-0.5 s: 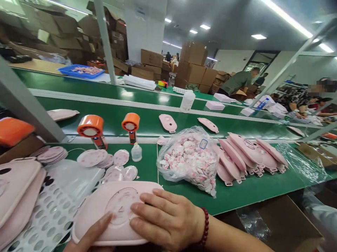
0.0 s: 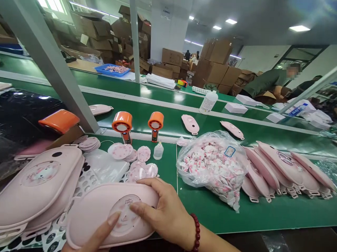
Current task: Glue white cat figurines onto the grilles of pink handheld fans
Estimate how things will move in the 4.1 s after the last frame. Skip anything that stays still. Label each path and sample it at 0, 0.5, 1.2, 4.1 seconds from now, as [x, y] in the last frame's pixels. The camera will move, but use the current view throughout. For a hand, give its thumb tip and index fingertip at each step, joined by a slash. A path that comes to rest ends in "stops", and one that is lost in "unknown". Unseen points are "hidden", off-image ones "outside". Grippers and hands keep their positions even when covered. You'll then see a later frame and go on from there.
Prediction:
small clear glue bottle: [158, 150] [158, 150] [162, 192] [160, 148]
pink oval plastic casing: [113, 213] [116, 205] [107, 211] hidden
right hand: [128, 208]/[134, 184] [157, 162]/[165, 146] [160, 199]/[165, 187] [167, 173]/[163, 172]

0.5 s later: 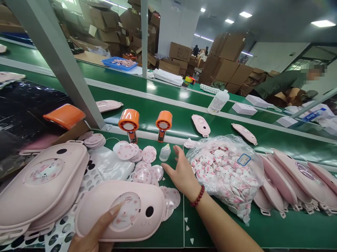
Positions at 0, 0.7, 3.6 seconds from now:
small clear glue bottle: [165, 153] [176, 209] [169, 150]
pink oval plastic casing: [120, 210] [112, 218] hidden
left hand: [119, 201]/[105, 190] [122, 215]/[105, 204] unknown
right hand: [163, 164]/[172, 147] [173, 218]/[177, 199] [176, 179]/[170, 176]

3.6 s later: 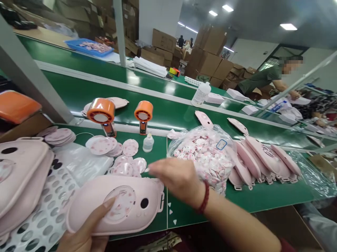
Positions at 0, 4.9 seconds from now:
right hand: [155, 171]/[151, 169] [129, 182]/[143, 155]

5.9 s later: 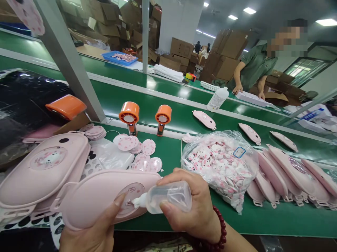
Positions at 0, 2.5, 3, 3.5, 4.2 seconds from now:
small clear glue bottle: [167, 198] [167, 140] stops
pink oval plastic casing: [110, 198] hidden hidden [136, 198] [133, 199]
white cat figurine: hidden hidden hidden [177, 162] [141, 203]
right hand: [159, 207]/[156, 193] [191, 162]/[192, 157] [187, 161]/[188, 155] [180, 167]/[175, 163] [147, 207]/[138, 208]

